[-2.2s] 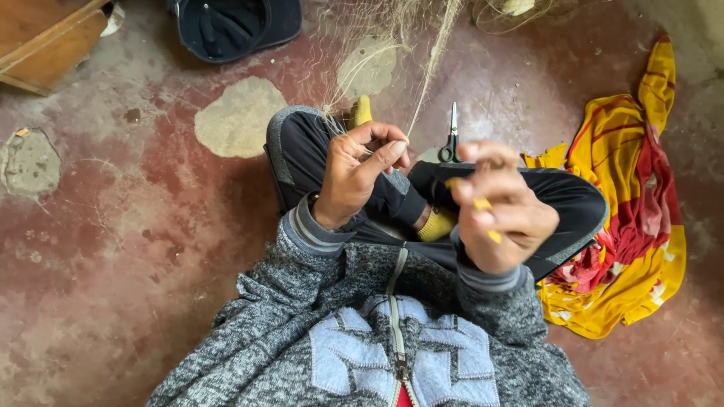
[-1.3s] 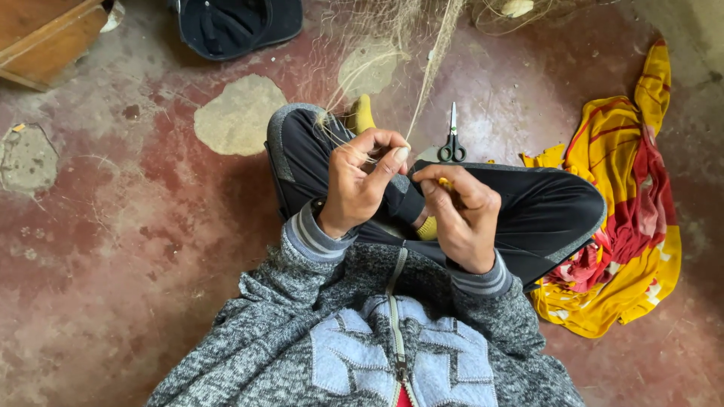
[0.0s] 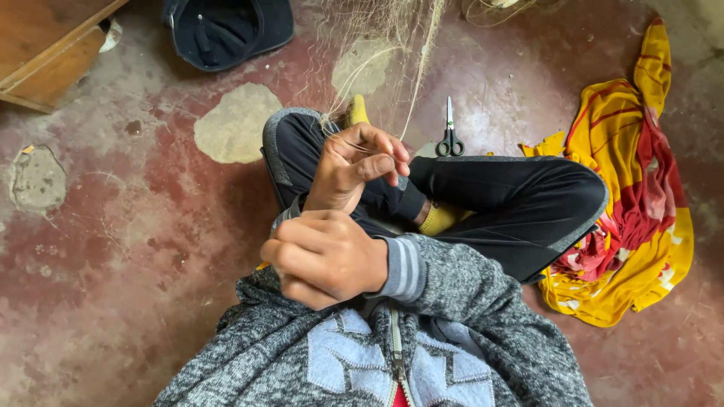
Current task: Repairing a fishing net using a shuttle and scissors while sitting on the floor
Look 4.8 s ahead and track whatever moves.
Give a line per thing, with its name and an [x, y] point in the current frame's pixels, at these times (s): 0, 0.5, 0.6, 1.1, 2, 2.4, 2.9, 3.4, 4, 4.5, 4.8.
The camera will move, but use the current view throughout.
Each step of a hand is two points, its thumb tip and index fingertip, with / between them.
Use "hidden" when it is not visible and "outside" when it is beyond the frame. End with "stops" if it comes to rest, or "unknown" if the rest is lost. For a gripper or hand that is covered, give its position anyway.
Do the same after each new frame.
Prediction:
yellow netting shuttle: [264, 266] [389, 153] [411, 133] [386, 131] [396, 127] [379, 125] [391, 126] [369, 131] [405, 179] [410, 120] [424, 131]
pale fishing net: [390, 40] [376, 41] [380, 40] [377, 38] [372, 34] [365, 31] [369, 29] [374, 34] [361, 34] stops
left hand: [390, 159]/[389, 153] [363, 135]/[370, 142] [364, 134]/[372, 140] [360, 130]/[368, 137] [360, 129]/[366, 132] [352, 125]/[357, 126] [356, 124]/[363, 123] [364, 120]/[372, 120] [348, 117]/[358, 123] [348, 119]/[358, 121] [344, 118]/[353, 121]
right hand: [280, 263]/[271, 263] [403, 172]/[378, 172] [425, 137]/[403, 133] [390, 124]/[381, 121] [388, 124]/[381, 123] [376, 123]/[374, 121] [379, 123]/[372, 119] [360, 145]/[362, 155] [394, 156]/[389, 154] [393, 111]/[378, 104] [407, 121]/[395, 119]

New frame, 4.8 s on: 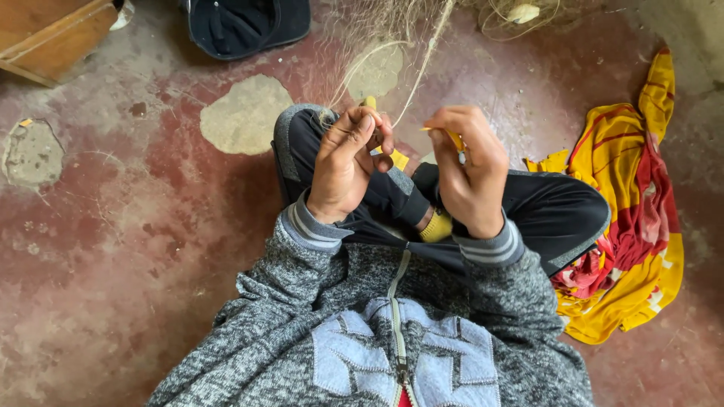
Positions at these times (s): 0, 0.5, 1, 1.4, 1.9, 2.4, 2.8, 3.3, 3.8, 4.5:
yellow netting shuttle: [452, 138] [472, 156] [454, 159] [485, 117] [476, 104] [443, 105] [438, 113] [433, 101] [421, 92] [405, 133]
pale fishing net: [396, 40] [398, 42] [396, 45] [397, 41] [399, 37] [401, 26] [411, 17] [411, 10] [418, 4] [419, 8]
left hand: [370, 118]/[378, 122] [371, 121]/[379, 123] [386, 132]/[390, 120] [389, 126]/[396, 124] [379, 120]/[387, 121] [372, 115]/[379, 125] [369, 107]/[376, 115] [372, 119]/[376, 126] [380, 127]/[383, 138] [377, 121]/[385, 128]
right hand: [437, 126]/[425, 124] [449, 159]/[446, 144] [420, 158]/[415, 154] [447, 121]/[441, 122] [451, 97]/[439, 92] [411, 104]/[409, 93] [417, 105]/[407, 92] [436, 99]/[421, 88] [434, 94]/[430, 53] [387, 138]/[387, 145]

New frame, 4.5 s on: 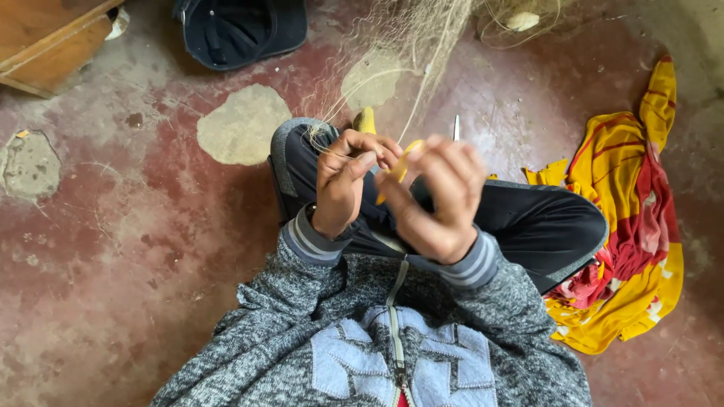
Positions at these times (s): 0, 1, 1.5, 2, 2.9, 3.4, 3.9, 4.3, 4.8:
yellow netting shuttle: [398, 170] [447, 217] [322, 299] [433, 155] [419, 160] [464, 215] [483, 212] [435, 186] [425, 196]
left hand: [370, 154]/[379, 158] [373, 142]/[384, 141] [388, 160]/[390, 167] [385, 154]/[392, 164] [381, 157]/[387, 161] [374, 147]/[386, 152] [368, 149]/[378, 158] [365, 148]/[375, 154] [361, 150]/[371, 153]
right hand: [380, 174]/[380, 182] [443, 207]/[430, 198] [348, 295]/[321, 282] [436, 154]/[424, 147] [407, 158]/[411, 145] [464, 215]/[457, 207] [497, 196]/[485, 187] [411, 183]/[414, 172] [409, 189]/[400, 175]

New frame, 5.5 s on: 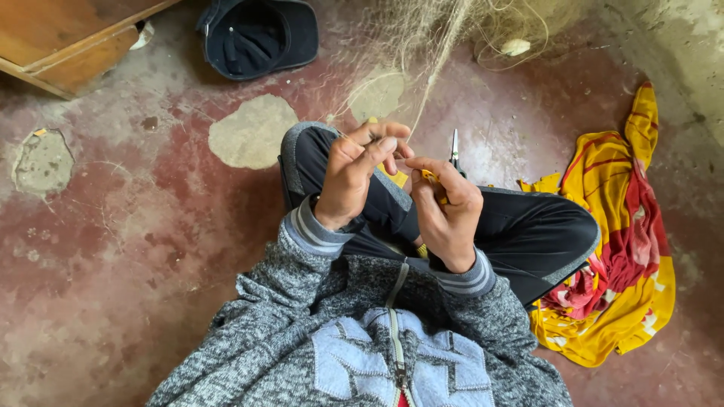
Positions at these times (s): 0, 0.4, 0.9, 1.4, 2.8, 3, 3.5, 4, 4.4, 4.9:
yellow netting shuttle: [432, 181] [440, 181] [454, 175] [384, 184] [400, 72] [413, 78] [389, 92] [403, 85] [414, 79] [421, 99]
pale fishing net: [424, 43] [428, 41] [410, 39] [412, 40] outside outside [407, 2] outside stops
left hand: [392, 142]/[403, 132] [406, 142]/[406, 145] [379, 129]/[391, 127] [396, 160]/[403, 129] [379, 74]/[385, 83] [379, 78]/[386, 86] [390, 94]/[394, 97] [391, 85]/[396, 95] [390, 85]/[396, 97] [387, 88]/[393, 101]
right hand: [417, 173]/[406, 162] [418, 172]/[408, 170] [438, 162]/[429, 160] [366, 195]/[347, 182] [405, 67]/[401, 70] [399, 75]/[402, 72] [397, 83]/[389, 76] [436, 97]/[418, 107] [425, 74]/[412, 75] [440, 108]/[428, 117]

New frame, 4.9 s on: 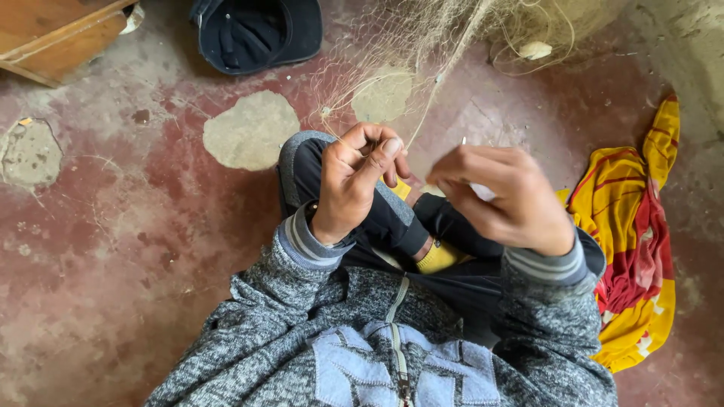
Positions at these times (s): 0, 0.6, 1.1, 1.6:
yellow netting shuttle: [432, 155] [439, 179] [456, 201] [430, 238]
pale fishing net: [428, 43] [428, 47] [427, 56] [427, 62]
left hand: [394, 141]/[400, 151] [392, 148]/[398, 159] [393, 161]/[399, 172] [403, 172]/[403, 182]
right hand: [452, 173]/[439, 180] [436, 169]/[426, 167] [453, 192]/[435, 188] [439, 225]/[414, 219]

